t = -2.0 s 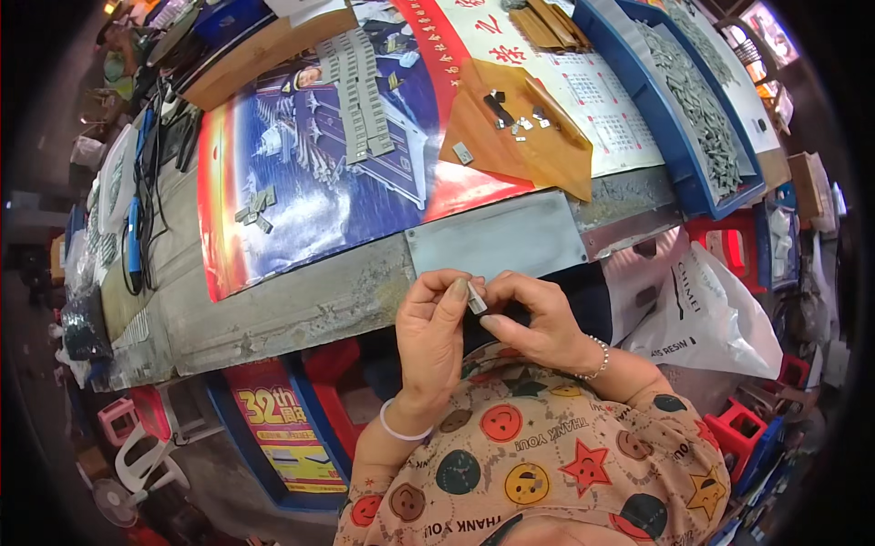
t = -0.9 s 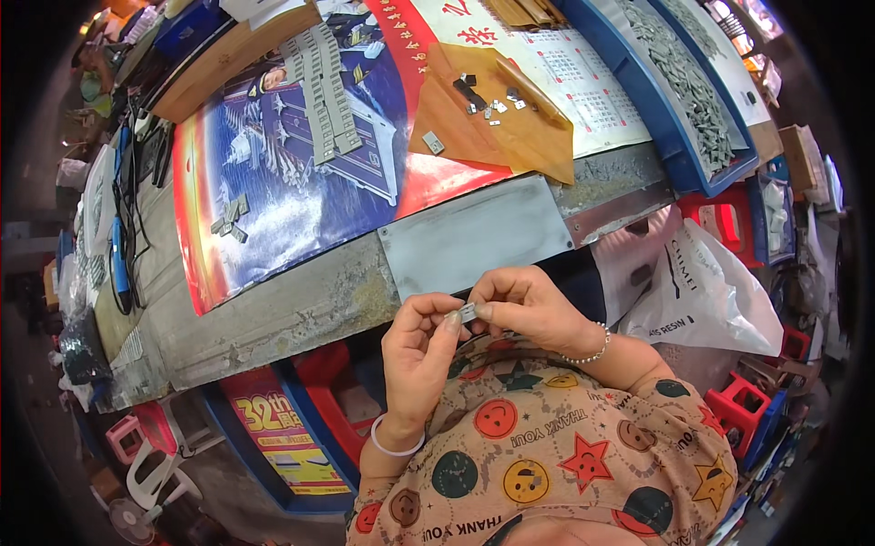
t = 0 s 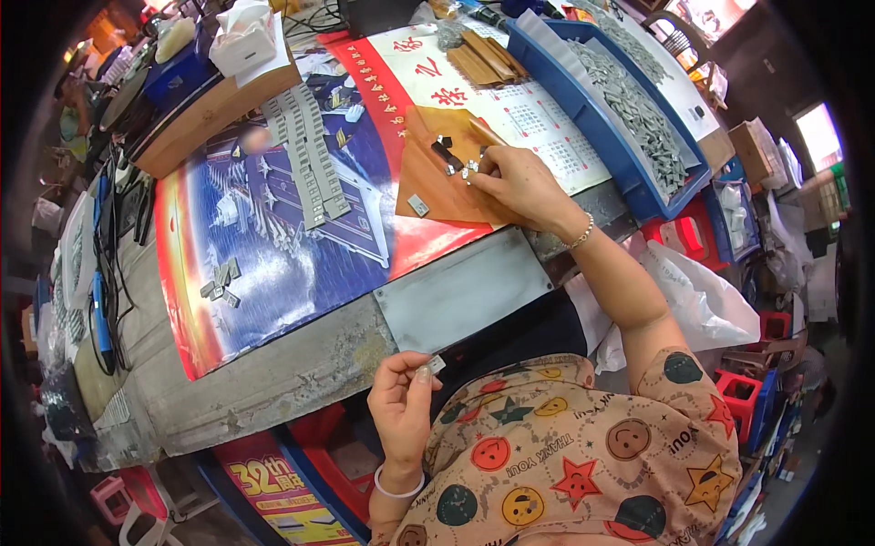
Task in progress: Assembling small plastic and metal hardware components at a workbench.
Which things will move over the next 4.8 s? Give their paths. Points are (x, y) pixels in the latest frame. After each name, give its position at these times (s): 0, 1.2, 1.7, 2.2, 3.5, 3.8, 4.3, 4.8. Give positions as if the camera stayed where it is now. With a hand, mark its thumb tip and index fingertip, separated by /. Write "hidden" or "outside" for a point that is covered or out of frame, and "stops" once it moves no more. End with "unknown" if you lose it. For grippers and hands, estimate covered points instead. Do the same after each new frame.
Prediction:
small gray plastic housing: (433, 366) (454, 363) (465, 366) (464, 371) (439, 362) (437, 363) (431, 362) (428, 362)
tiny metal clip: (466, 173) (455, 352) (463, 355) (464, 351) (444, 354) (441, 355) (430, 353) hidden
left hand: (424, 370)/(423, 360) (445, 365)/(444, 355) (457, 368)/(455, 359) (454, 369)/(452, 363) (429, 369)/(415, 345) (431, 371)/(414, 350) (431, 374)/(418, 363) (429, 374)/(422, 370)
right hand: (477, 178)/(491, 176) (464, 354)/(467, 345) (471, 357)/(472, 350) (472, 342)/(469, 345) (457, 359)/(462, 352) (454, 356)/(457, 347) (441, 356)/(446, 347) (434, 355)/(427, 346)

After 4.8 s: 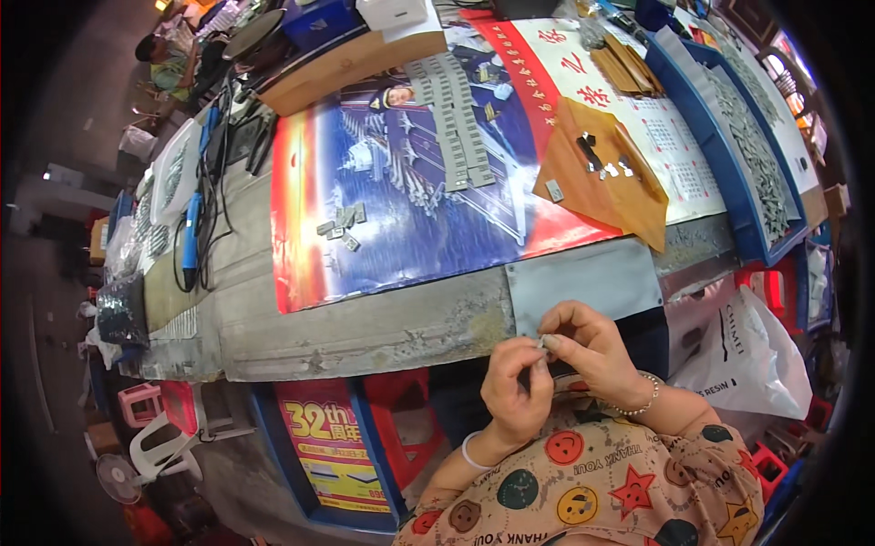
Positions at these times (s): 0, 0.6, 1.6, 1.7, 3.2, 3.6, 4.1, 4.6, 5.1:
small gray plastic housing: (541, 345) (555, 353) (547, 357) (544, 356) hidden (585, 342) (582, 346) (573, 354) (568, 372)
left hand: (538, 357)/(535, 351) (549, 355)/(549, 345) (533, 360)/(532, 341) (530, 361)/(528, 341) (701, 433)/(708, 430) (563, 341)/(557, 316) (568, 348)/(564, 325) (562, 359)/(560, 335) (553, 370)/(551, 345)
right hand: (550, 339)/(545, 330) (561, 340)/(549, 330) (559, 345)/(547, 339) (556, 349)/(545, 342) (560, 311)/(552, 294) (600, 341)/(588, 327) (591, 346)/(577, 330) (582, 354)/(570, 343) (579, 377)/(570, 362)

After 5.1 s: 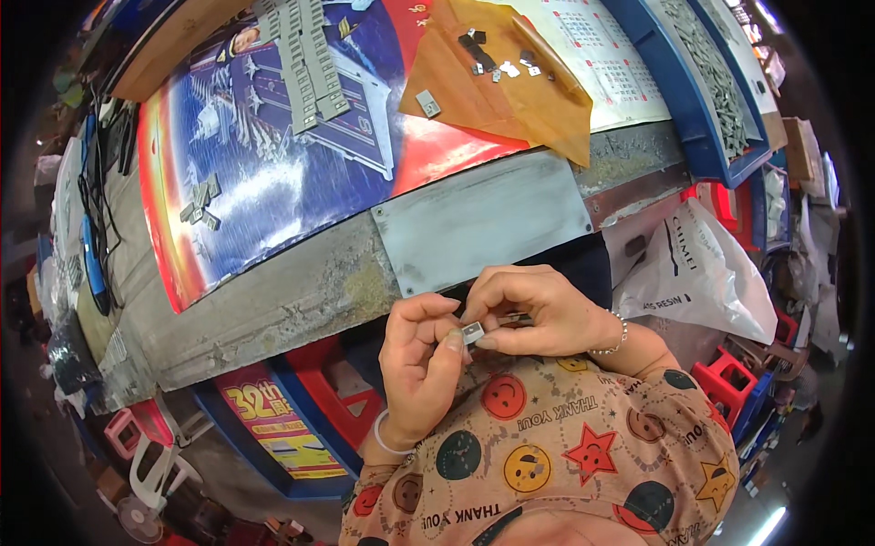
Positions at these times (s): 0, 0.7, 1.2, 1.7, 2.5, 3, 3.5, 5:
small gray plastic housing: (472, 333) (446, 331) (433, 321) (242, 106) (270, 44) stops
left hand: (453, 332)/(444, 301) (444, 342)/(432, 313) (424, 332)/(418, 309) (249, 120)/(241, 109) (267, 62)/(261, 54) (261, 58)/(254, 53) (194, 207)/(189, 196) (286, 269)/(285, 256)
right hand: (487, 338)/(472, 321) (467, 336)/(459, 313) (459, 326)/(444, 300) (545, 199)/(552, 176) (536, 203)/(546, 185) (537, 198)/(544, 187) (537, 191)/(543, 185) (530, 210)/(534, 204)

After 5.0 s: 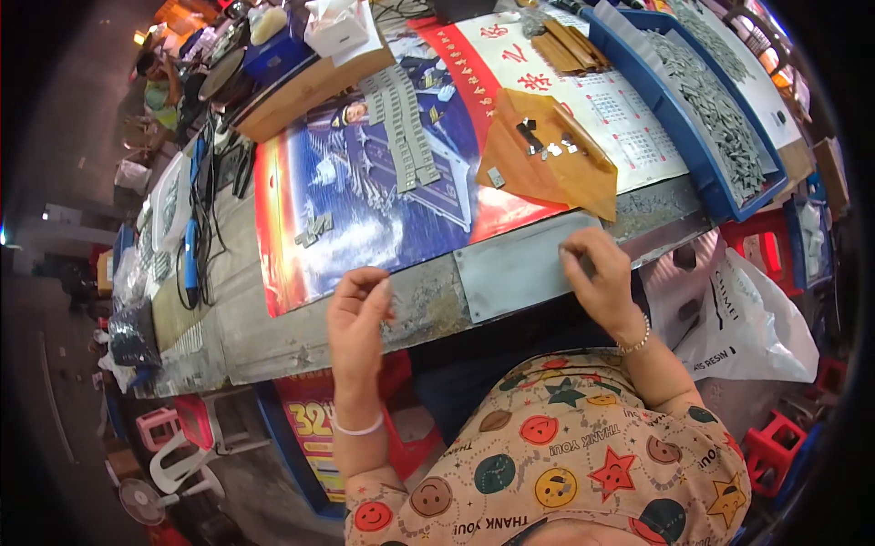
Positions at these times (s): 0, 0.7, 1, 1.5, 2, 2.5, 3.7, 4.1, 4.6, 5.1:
small gray plastic housing: (384, 289) (510, 327) (508, 331) (503, 331) (510, 344) (509, 352) (512, 352) (515, 352) (535, 351) (547, 356)
tiny metal clip: hidden hidden hidden hidden hidden hidden hidden (542, 157) (556, 265) (552, 317)
left hand: (385, 285)/(386, 277) (495, 326)/(496, 312) (493, 334)/(499, 324) (492, 335)/(490, 317) (500, 345)/(502, 328) (499, 351)/(505, 339) (504, 351)/(508, 340) (506, 352)/(511, 341) (526, 350)/(532, 340) (539, 344)/(544, 340)
right hand: (568, 254)/(570, 249) (520, 337)/(514, 330) (529, 326)/(520, 319) (522, 329)/(511, 315) (538, 305)/(535, 295) (572, 160)/(571, 154) (552, 167)/(553, 165) (548, 166)/(555, 164) (566, 268)/(562, 261) (560, 318)/(560, 313)

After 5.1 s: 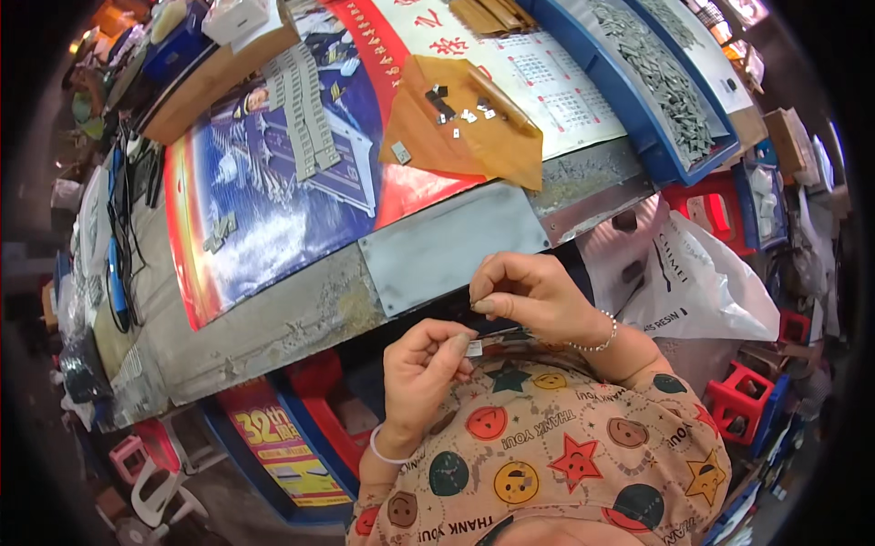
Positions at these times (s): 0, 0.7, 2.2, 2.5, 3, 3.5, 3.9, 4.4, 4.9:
small gray plastic housing: (473, 348) (475, 347) (457, 331) (452, 330) (446, 329) (440, 329) (445, 336) stops
tiny metal clip: (473, 306) (474, 332) (463, 322) (457, 324) (449, 324) (442, 320) hidden hidden hidden
left hand: (461, 336)/(468, 331) (462, 327)/(472, 325) (444, 333)/(438, 309) (438, 332)/(427, 307) (437, 332)/(427, 307) (436, 334)/(426, 316) (438, 340)/(426, 329) (434, 343)/(424, 331) (439, 338)/(432, 324)
right hand: (482, 306)/(482, 300) (487, 333)/(485, 324) (470, 314)/(472, 317) (462, 317)/(465, 325) (464, 325)/(467, 319) (453, 325)/(461, 314) (448, 323)/(452, 312) (451, 329)/(447, 326) (453, 314)/(444, 325)

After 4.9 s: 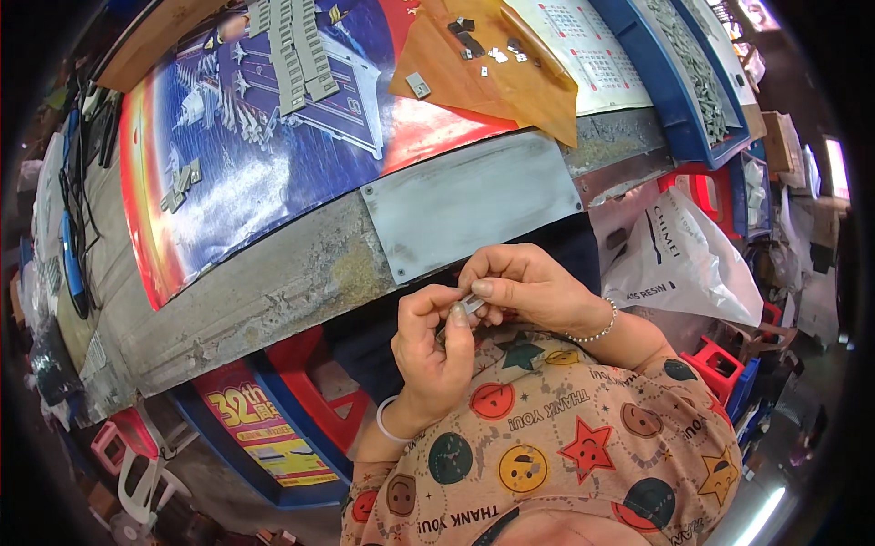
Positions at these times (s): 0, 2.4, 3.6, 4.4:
small gray plastic housing: (469, 306) (416, 236) (407, 284) (437, 294)
left hand: (457, 310)/(450, 293) (415, 258)/(393, 247) (398, 294)/(384, 268) (432, 301)/(418, 276)
right hand: (479, 282)/(465, 296) (427, 229)/(400, 199) (424, 273)/(405, 251) (452, 290)/(436, 270)

